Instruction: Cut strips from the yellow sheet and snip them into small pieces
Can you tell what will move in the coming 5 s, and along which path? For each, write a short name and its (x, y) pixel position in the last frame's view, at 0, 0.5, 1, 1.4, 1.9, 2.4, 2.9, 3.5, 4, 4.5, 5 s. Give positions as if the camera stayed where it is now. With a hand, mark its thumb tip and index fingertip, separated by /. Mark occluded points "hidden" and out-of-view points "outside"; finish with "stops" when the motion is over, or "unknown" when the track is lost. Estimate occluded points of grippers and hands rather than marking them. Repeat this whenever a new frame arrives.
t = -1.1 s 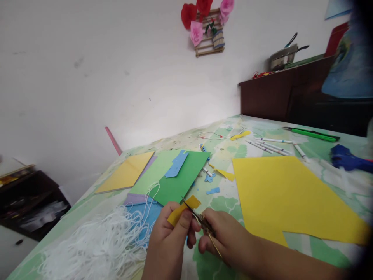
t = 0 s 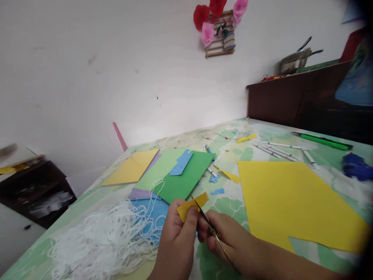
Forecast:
left hand: (197, 204)/(196, 216) (199, 205)/(195, 218) (195, 205)/(193, 218) (190, 201)/(195, 215) (190, 203)/(193, 216) (191, 203)/(194, 217) (192, 203)/(195, 216) (184, 204)/(186, 210) (197, 206)/(197, 219) (195, 205)/(196, 219) (192, 204)/(196, 218)
right hand: (206, 242)/(204, 238) (203, 241)/(205, 240) (201, 245)/(202, 240) (199, 246)/(203, 237) (200, 244)/(203, 239) (202, 246)/(205, 242) (201, 248)/(203, 243) (202, 254)/(205, 239) (202, 247)/(206, 239) (197, 243)/(205, 238) (198, 248)/(203, 238)

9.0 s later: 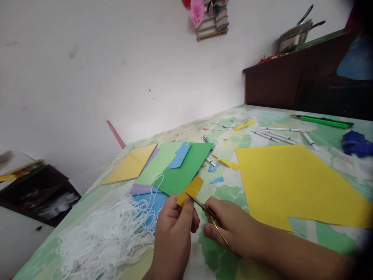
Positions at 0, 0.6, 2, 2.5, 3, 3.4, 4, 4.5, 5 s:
small yellow paper strip: (191, 191) (193, 192) (184, 185) (200, 189) (200, 189) (199, 189) (193, 185) (192, 190) (197, 191)
left hand: (191, 197)/(192, 212) (194, 198)/(194, 210) (180, 191)/(182, 190) (191, 197)/(188, 199) (193, 198)/(190, 200) (192, 198)/(188, 200) (185, 193)/(183, 198) (190, 198)/(184, 199) (193, 199)/(184, 200)

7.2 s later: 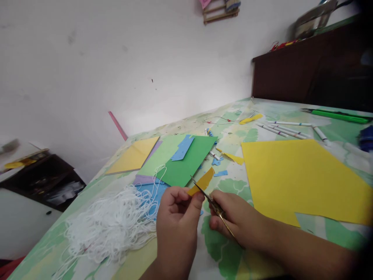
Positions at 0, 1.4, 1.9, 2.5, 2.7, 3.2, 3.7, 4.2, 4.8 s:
small yellow paper strip: (202, 183) (199, 178) (197, 177) (190, 174) (185, 168) (205, 177) (203, 182) stops
gold-handled scissors: (214, 206) (218, 193) (223, 188) (219, 194) (214, 196) (214, 198) (213, 201) (213, 204) (215, 204)
left hand: (197, 193)/(187, 197) (194, 185)/(182, 174) (191, 183)/(186, 185) (185, 180)/(181, 181) (186, 181)/(183, 181) (198, 187)/(199, 189) (195, 190)/(195, 191) (196, 191)/(195, 192) (198, 191)/(197, 193)
right hand: (204, 221)/(215, 215) (219, 208)/(220, 211) (222, 201)/(221, 205) (206, 205)/(222, 205) (204, 213)/(220, 208) (205, 216)/(216, 209) (205, 218)/(215, 212) (206, 222)/(216, 216) (208, 222)/(215, 216)

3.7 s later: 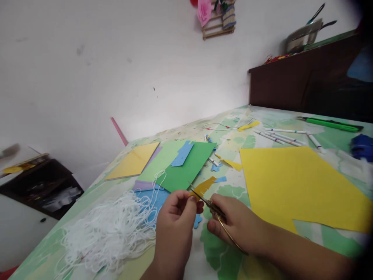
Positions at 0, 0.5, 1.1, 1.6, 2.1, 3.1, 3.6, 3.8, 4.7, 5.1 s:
gold-handled scissors: (212, 207) (212, 210) (213, 210) (213, 210) (212, 212) (213, 212) (212, 211) (212, 211) (212, 211) (212, 215)
right hand: (204, 224)/(214, 218) (205, 228)/(215, 222) (206, 227)/(214, 222) (207, 227)/(216, 223) (203, 228)/(215, 223) (204, 230)/(213, 223) (203, 227)/(212, 222) (203, 227)/(213, 223) (206, 231)/(216, 224) (204, 233)/(213, 225)

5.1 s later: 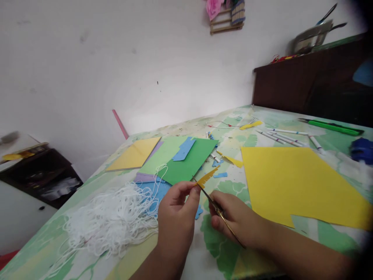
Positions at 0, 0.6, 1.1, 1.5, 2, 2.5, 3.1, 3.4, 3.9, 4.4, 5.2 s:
left hand: (197, 187)/(196, 185) (200, 189)/(200, 187) (202, 191)/(203, 191) (201, 188)/(201, 187) (200, 188)/(200, 188) (199, 187)/(199, 186) (200, 189)/(199, 188) (203, 189)/(201, 188) (202, 187)/(200, 187) (203, 187)/(203, 191) (201, 188)/(203, 193)

